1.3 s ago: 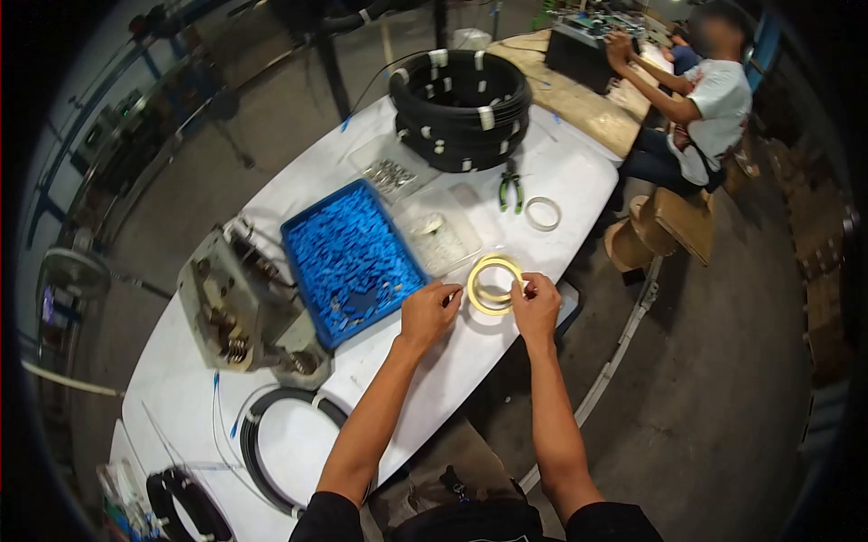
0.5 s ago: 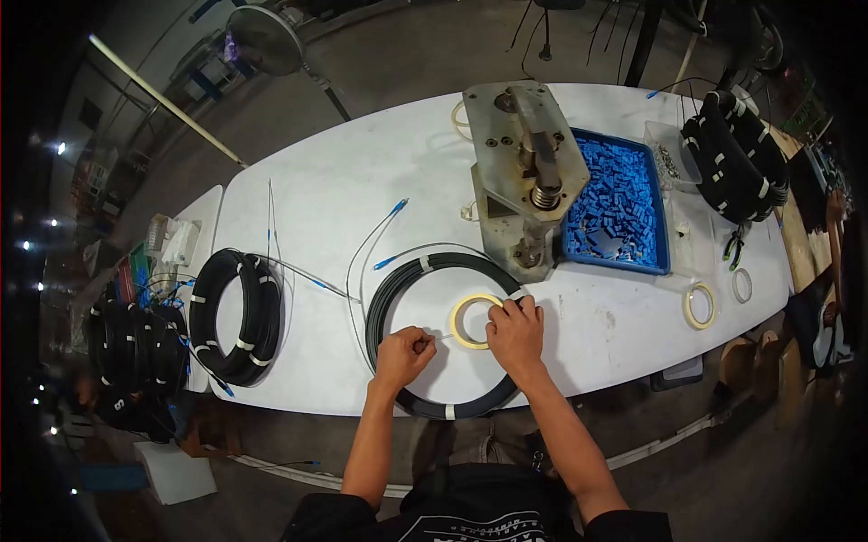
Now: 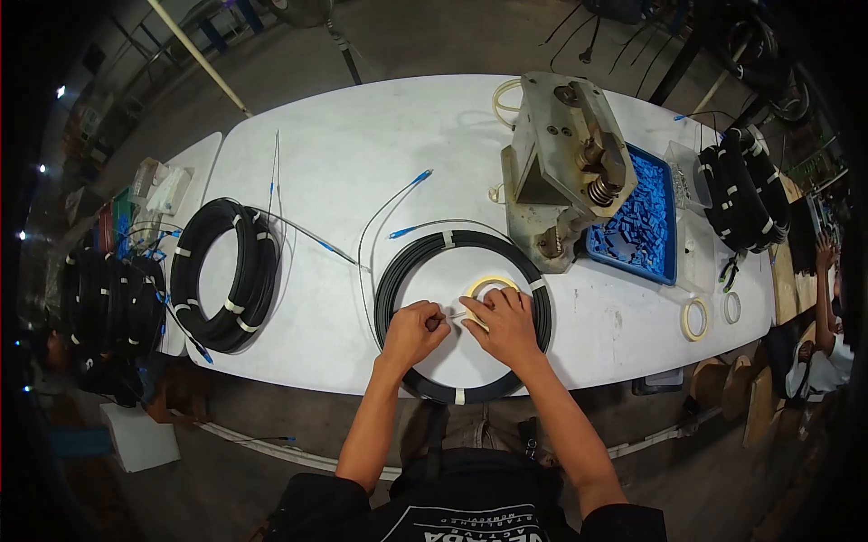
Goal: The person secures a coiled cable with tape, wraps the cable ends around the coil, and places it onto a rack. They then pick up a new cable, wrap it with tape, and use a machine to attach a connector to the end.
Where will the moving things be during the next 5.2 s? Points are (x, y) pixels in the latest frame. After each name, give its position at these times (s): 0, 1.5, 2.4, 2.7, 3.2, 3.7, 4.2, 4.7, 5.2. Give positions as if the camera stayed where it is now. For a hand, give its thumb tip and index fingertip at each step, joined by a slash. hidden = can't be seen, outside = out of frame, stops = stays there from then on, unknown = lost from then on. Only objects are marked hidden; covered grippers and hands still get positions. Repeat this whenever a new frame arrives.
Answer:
roll of cream masking tape: (490, 298) (520, 309) (503, 359) (501, 388) (500, 390) (489, 375) (479, 349) (476, 218) (470, 221)
black cable coil with blue connectors: (462, 316) (456, 312) (445, 340) (441, 360) (452, 362) (460, 363) (470, 356) (455, 340) (442, 343)
left hand: (445, 325)/(438, 321) (493, 252)/(501, 232) (452, 303)/(475, 265) (480, 370)/(499, 307) (498, 377)/(495, 317) (503, 379)/(521, 317) (507, 361)/(523, 305) (495, 315)/(500, 267) (471, 312)/(472, 277)
right hand: (468, 325)/(465, 303) (533, 280)/(530, 279) (539, 285)/(520, 312) (533, 315)/(511, 342) (532, 321)/(512, 349) (519, 336)/(507, 358) (489, 340)/(477, 320) (470, 281)/(470, 255) (454, 329)/(459, 312)

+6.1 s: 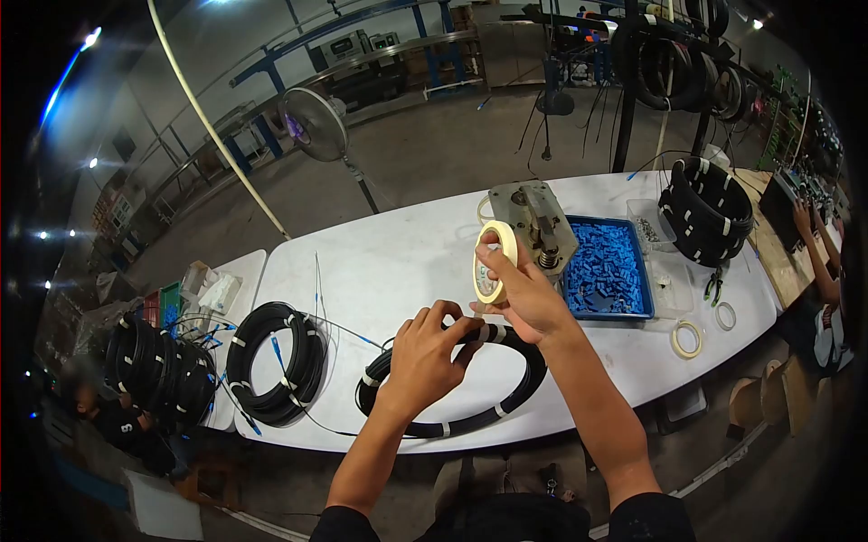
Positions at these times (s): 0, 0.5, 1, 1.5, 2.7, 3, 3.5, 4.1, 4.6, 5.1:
roll of cream masking tape: (494, 262) (500, 277) (496, 339) (479, 367) (468, 355) (461, 346) (454, 352) (458, 341) (449, 341) (453, 333)
black cable coil with blue connectors: (452, 379) (443, 379) (442, 377) (445, 373) (451, 323) (450, 319) (437, 318) (437, 313) (438, 308) (445, 308)
left hand: (475, 344)/(478, 325) (463, 339)/(459, 322) (461, 334)/(468, 313) (451, 323)/(457, 302) (444, 311)/(454, 283) (451, 308)/(451, 279) (453, 301)/(452, 279) (439, 288)/(439, 271) (430, 291)/(429, 273) (436, 289)/(434, 267)
right hand: (479, 253)/(481, 245) (493, 272)/(486, 249) (473, 375)/(491, 315) (476, 417)/(476, 388) (461, 322)/(457, 330) (457, 311)/(450, 315) (464, 304)/(450, 302) (450, 294)/(442, 301) (436, 296)/(424, 307) (439, 294)/(439, 301)

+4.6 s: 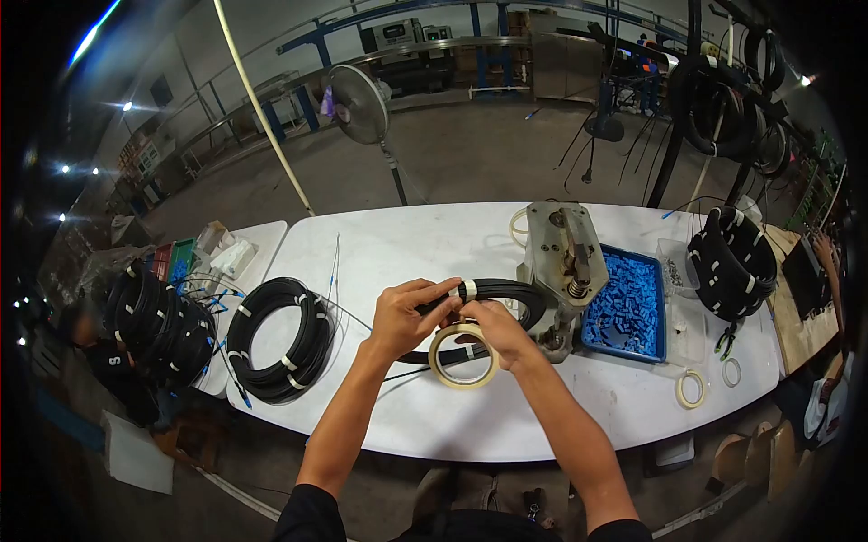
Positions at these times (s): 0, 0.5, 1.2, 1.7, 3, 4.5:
roll of cream masking tape: (464, 355) (470, 348) (498, 370) (492, 405) stops
black cable coil with blue connectors: (461, 321) (467, 321) (467, 323) (448, 330) (462, 326) (444, 346)
left hand: (456, 301)/(458, 282) (462, 300)/(464, 278) (470, 311)/(470, 278) (450, 316)/(452, 285) (409, 312)/(396, 291) (437, 310)/(431, 295)
right hand: (460, 307)/(445, 316) (464, 306)/(461, 313) (491, 379)/(493, 360) (502, 354)/(520, 319) (523, 318)/(529, 317) (462, 429)/(466, 412)

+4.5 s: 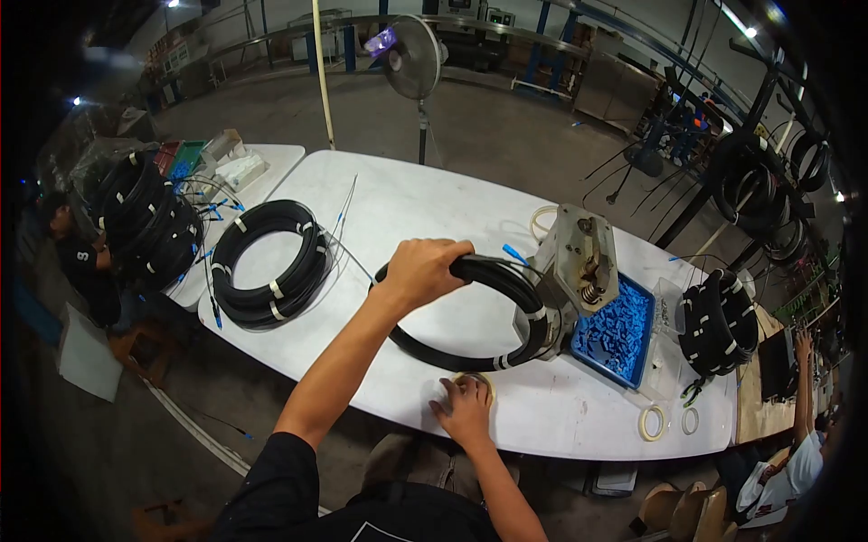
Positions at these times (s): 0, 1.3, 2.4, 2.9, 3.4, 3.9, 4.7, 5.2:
roll of cream masking tape: (473, 389) (500, 340) (486, 322) (509, 335) (497, 311) (484, 318) (497, 327) (502, 314)
black cable coil with blue connectors: (461, 312) (480, 324) (471, 318) (472, 316) (467, 315) (470, 314) stops
left hand: (464, 274)/(463, 257) (498, 308)/(517, 254) (481, 301)/(507, 265) (482, 310)/(518, 251) (478, 299)/(514, 260) (487, 301)/(514, 242) (495, 304)/(509, 269) (497, 315)/(499, 265)
right hand: (442, 400)/(451, 384) (518, 318)/(527, 300) (525, 305)/(544, 294) (525, 300)/(538, 291) (517, 275)/(526, 263) (517, 273)/(528, 257) (532, 250)/(543, 244) (518, 256)/(529, 246)

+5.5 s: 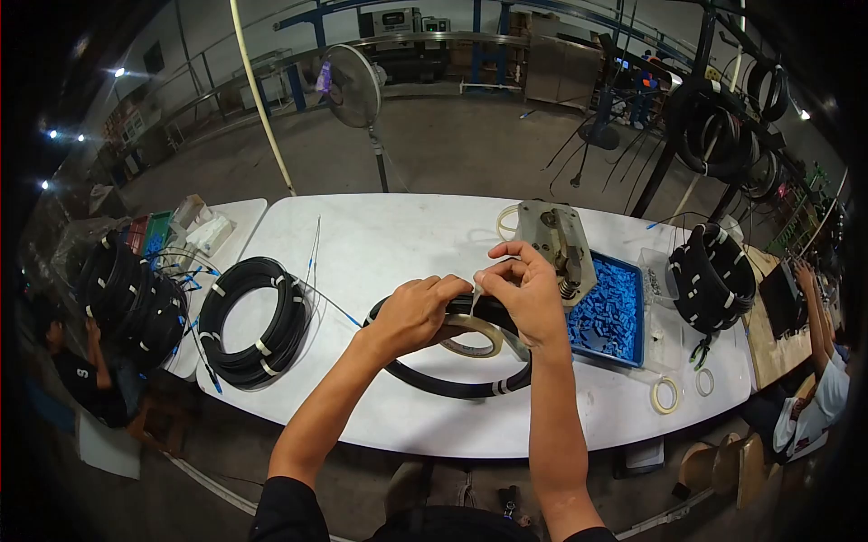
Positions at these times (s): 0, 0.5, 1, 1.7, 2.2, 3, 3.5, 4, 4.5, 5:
roll of cream masking tape: (469, 335) (481, 338) (485, 343) (476, 333) (488, 349) (485, 338) (453, 346) (450, 288) (467, 256) (462, 255)
black cable coil with blue connectors: (452, 343) (463, 344) (470, 345) (469, 343) (475, 345) (475, 343) (468, 344) (469, 355) stops
left hand: (469, 330)/(467, 285) (480, 340)/(487, 292) (486, 341)/(486, 298) (467, 329)/(478, 286) (473, 330)/(483, 288) (468, 303)/(486, 281) (473, 314)/(479, 282) (473, 332)/(484, 303) (483, 331)/(484, 302) (478, 320)/(475, 296)
right hand: (479, 277)/(491, 257) (490, 281)/(499, 256) (496, 278)/(503, 262) (491, 332)/(507, 319) (474, 339)/(490, 314) (485, 347)/(496, 313) (454, 336)/(467, 310) (456, 323)/(461, 307) (469, 294)/(474, 268) (472, 297)/(476, 286)

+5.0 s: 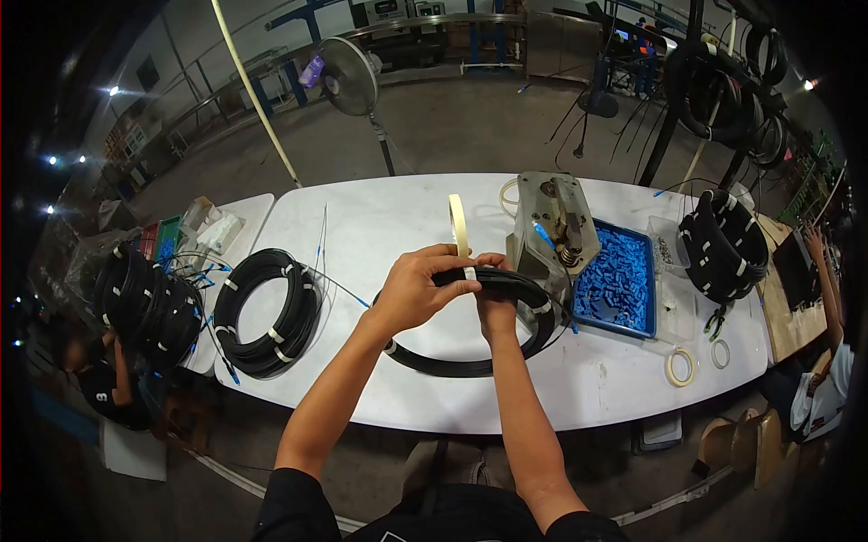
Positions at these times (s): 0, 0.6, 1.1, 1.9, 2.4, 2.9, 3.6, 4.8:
roll of cream masking tape: (458, 228) (462, 230) (493, 197) (498, 193) (509, 192) (531, 260) (503, 306) (464, 311)
left hand: (475, 290)/(471, 267) (479, 297)/(476, 271) (493, 304)/(488, 277) (494, 289)/(487, 261) (493, 286)/(487, 263) (482, 277)/(478, 257) (477, 276)/(493, 252) (481, 270)/(478, 256)
right hand: (471, 270)/(475, 258) (452, 260)/(453, 243) (475, 194)/(491, 185) (475, 200)/(491, 188) (483, 204)/(500, 191) (506, 307)/(529, 231) (469, 343)/(520, 281) (483, 293)/(470, 284)

